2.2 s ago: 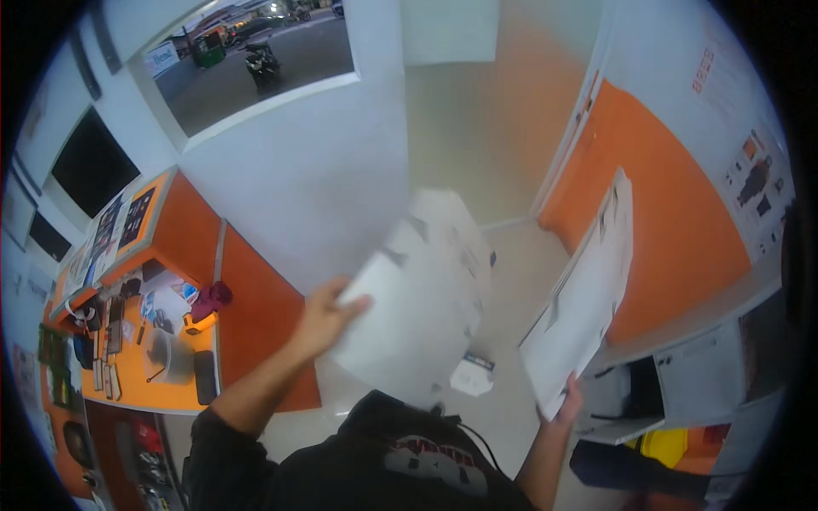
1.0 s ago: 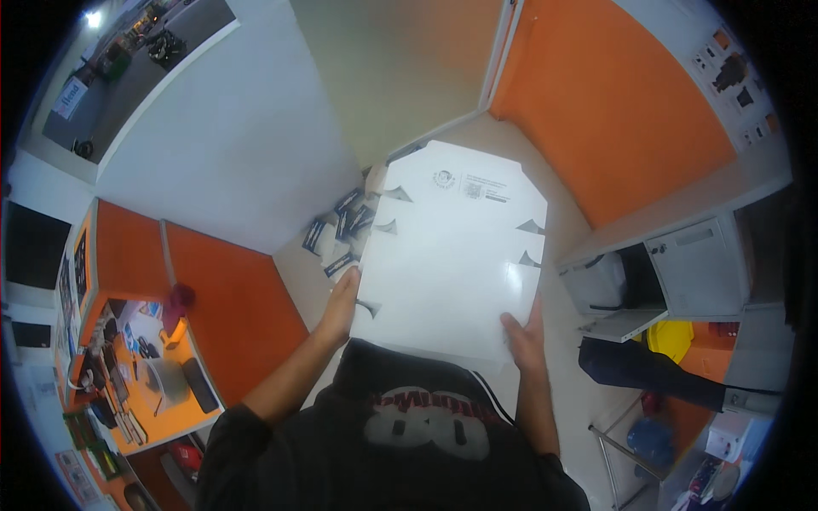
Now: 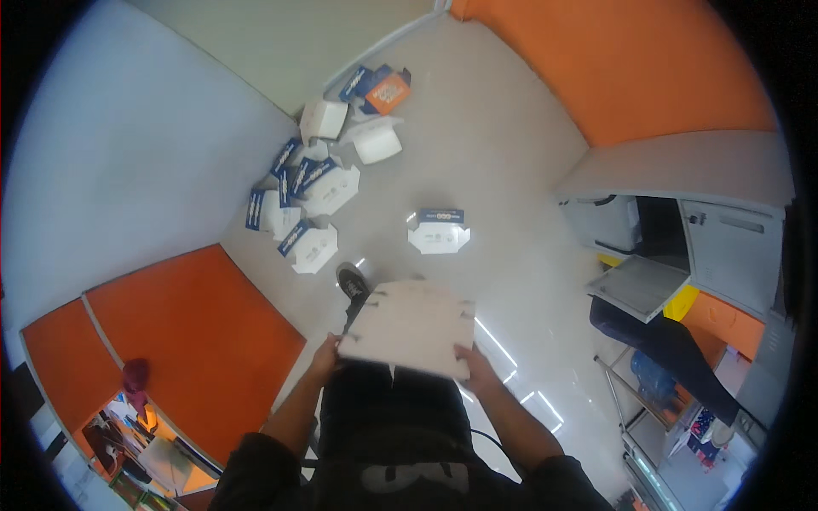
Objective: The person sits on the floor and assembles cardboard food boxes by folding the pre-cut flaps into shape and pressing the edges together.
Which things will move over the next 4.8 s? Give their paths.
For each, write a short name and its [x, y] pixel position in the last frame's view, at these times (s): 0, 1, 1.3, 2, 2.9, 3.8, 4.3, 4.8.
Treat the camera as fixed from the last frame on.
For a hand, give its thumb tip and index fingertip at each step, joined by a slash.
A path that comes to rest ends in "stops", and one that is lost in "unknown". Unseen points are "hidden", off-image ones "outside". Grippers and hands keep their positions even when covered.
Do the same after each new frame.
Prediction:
stack of flat white box blanks: [409, 327] [461, 157] [448, 161] stops
left hand: [332, 333]/[348, 342] [346, 369]/[340, 356] [344, 366]/[339, 352] [293, 292]/[302, 270] [284, 293]/[292, 279] [326, 284]/[329, 276] [335, 293]/[337, 285] [325, 360]/[325, 350]
right hand: [453, 348]/[453, 333] [473, 162]/[479, 159] [480, 185]/[493, 200] [474, 425]/[477, 418] [411, 477]/[411, 466] [403, 458]/[398, 446] [445, 444]/[434, 433] [480, 461]/[475, 453]

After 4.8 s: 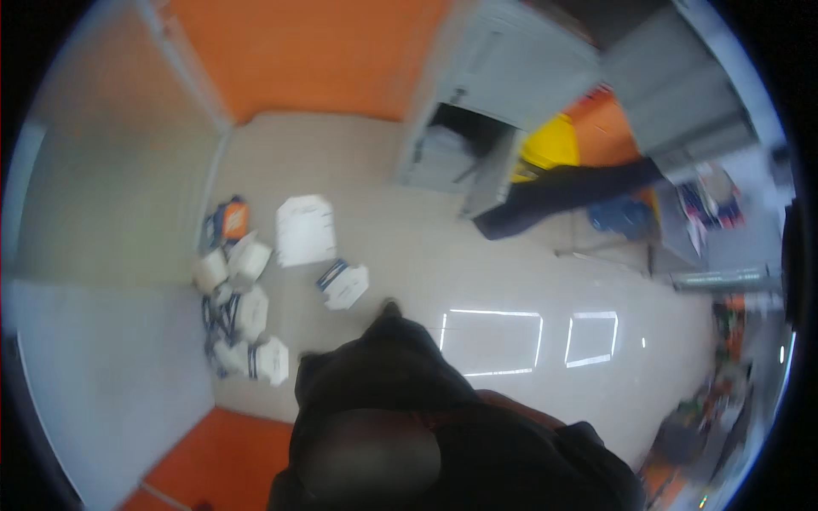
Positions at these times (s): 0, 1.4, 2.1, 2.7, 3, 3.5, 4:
left hand: [295, 419]/[294, 414] [399, 470]/[394, 463] [396, 464]/[381, 450] [371, 431]/[361, 421] [376, 439]/[376, 431] [337, 366]/[338, 364] [293, 289]/[284, 278]
right hand: [457, 414]/[451, 411] [421, 327]/[421, 323] [464, 318]/[465, 315] [445, 345]/[446, 343] [462, 353]/[468, 354] [376, 293]/[381, 298] [343, 262]/[346, 261]

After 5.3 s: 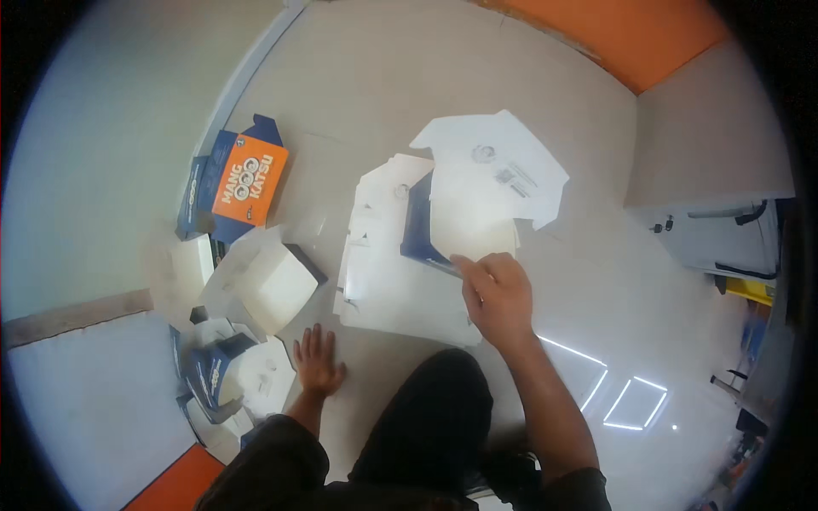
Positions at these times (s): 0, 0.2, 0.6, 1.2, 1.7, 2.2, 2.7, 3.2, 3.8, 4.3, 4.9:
blue and white food box: [476, 204] [477, 205] [469, 217] [449, 257] [437, 250] stops
blue and white food box: [206, 375] [206, 375] [206, 375] [206, 375] [206, 375] [206, 375] [206, 375] [206, 375] [206, 375] [204, 357] [137, 373]
blue and white food box: [236, 392] [236, 392] [236, 392] [236, 392] [236, 392] [236, 392] [236, 392] [236, 392] [236, 392] [244, 366] [188, 374]
left hand: [340, 367]/[328, 333] [340, 364]/[328, 331] [342, 363]/[330, 329] [352, 360]/[341, 326] [337, 338]/[325, 309] [431, 366]/[440, 343] [517, 388]/[535, 371] [502, 349]/[518, 331] [345, 412]/[340, 393] [231, 371]/[204, 351] [166, 381]/[125, 367]
right hand: [472, 278]/[456, 258] [468, 278]/[453, 260] [457, 285]/[442, 266] [467, 307]/[464, 290] [576, 448]/[590, 434] [537, 499]/[563, 500] [546, 487]/[571, 487] [552, 487]/[577, 484] [593, 421]/[612, 406] [590, 405]/[606, 392] [584, 448]/[597, 437]

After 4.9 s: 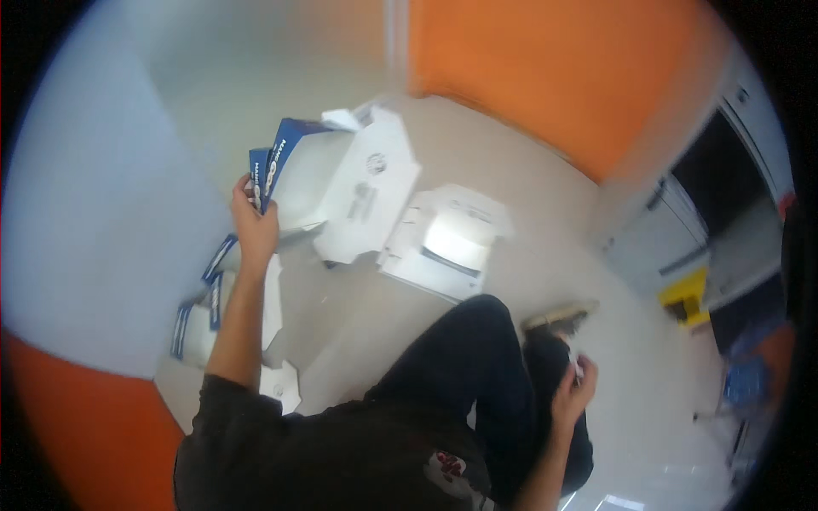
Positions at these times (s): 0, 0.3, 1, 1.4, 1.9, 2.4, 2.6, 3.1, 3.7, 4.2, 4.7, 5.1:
blue and white food box: [261, 179] [554, 271] [574, 352] [571, 348] [570, 344] [572, 337] [570, 322] [576, 327] [578, 328] [579, 326] [578, 349] [575, 356]
blue and white food box: [326, 179] [597, 295] [576, 370] [577, 366] [581, 372] [575, 360] [582, 347] [589, 344] [589, 344] [589, 343] [580, 369] [576, 376]
left hand: [269, 204]/[248, 175] [525, 299]/[530, 234] [562, 366]/[573, 327] [558, 368]/[566, 323] [555, 363]/[566, 320] [550, 359]/[561, 324] [555, 342]/[558, 313] [563, 343]/[564, 324] [560, 344]/[563, 328] [561, 344]/[564, 326] [577, 348]/[584, 333] [569, 363]/[580, 344]
right hand: [573, 366]/[581, 356] [565, 318]/[620, 293] [584, 370]/[582, 375] [572, 357]/[584, 360] [582, 370]/[586, 368] [569, 356]/[584, 353] [560, 365]/[583, 348] [567, 359]/[578, 347] [568, 356]/[577, 348] [564, 354]/[574, 347] [592, 353]/[595, 350] [582, 356]/[586, 357]

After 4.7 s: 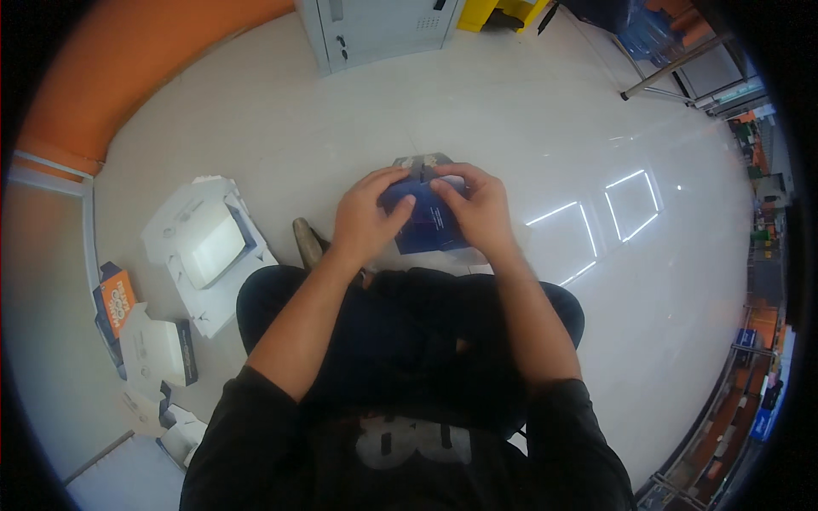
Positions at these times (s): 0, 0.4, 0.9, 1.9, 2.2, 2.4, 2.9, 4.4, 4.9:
blue and white food box: [403, 215] [410, 222] [410, 221] [413, 211] [406, 210] [403, 207] [394, 199] [431, 144] [339, 166]
blue and white food box: [440, 215] [446, 221] [444, 227] [444, 219] [440, 220] [438, 214] [429, 198] [469, 170] [396, 152]
left hand: [409, 199]/[402, 170] [421, 219]/[411, 185] [413, 217]/[406, 184] [422, 228]/[401, 167] [424, 233]/[400, 169] [415, 225]/[395, 168] [402, 223]/[387, 164] [407, 212]/[393, 168] [356, 223]/[300, 121]
right hand: [434, 185]/[437, 174] [428, 197]/[436, 187] [420, 196]/[431, 190] [430, 184]/[438, 172] [427, 185]/[436, 172] [428, 190]/[449, 166] [430, 236]/[430, 218] [458, 171]/[446, 156] [413, 234]/[399, 216]

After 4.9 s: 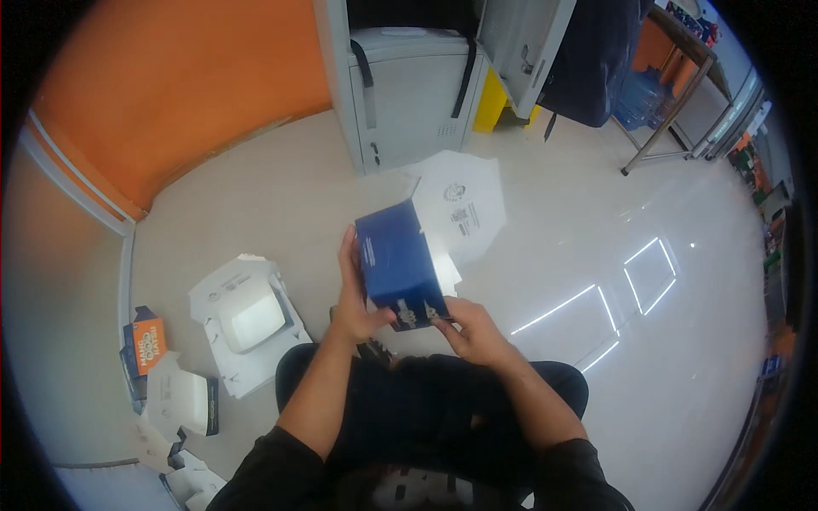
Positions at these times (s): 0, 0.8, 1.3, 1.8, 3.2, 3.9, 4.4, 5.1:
blue and white food box: [381, 266] [404, 302] [409, 313] [411, 317] [397, 302] [412, 304] [417, 307] [403, 292]
blue and white food box: [424, 255] [453, 293] [465, 307] [458, 312] [437, 296] [441, 312] [443, 316] [463, 307]
left hand: [394, 311]/[350, 225] [393, 310]/[396, 237] [406, 311]/[406, 243] [397, 281]/[409, 249] [388, 255]/[418, 270] [424, 303]/[411, 274] [419, 299]/[419, 274] [399, 286]/[390, 257]
right hand: [436, 323]/[426, 308] [452, 317]/[460, 300] [475, 297]/[486, 277] [462, 295]/[466, 259] [434, 320]/[434, 298] [430, 308]/[437, 291] [425, 304]/[426, 292] [467, 278]/[468, 269]

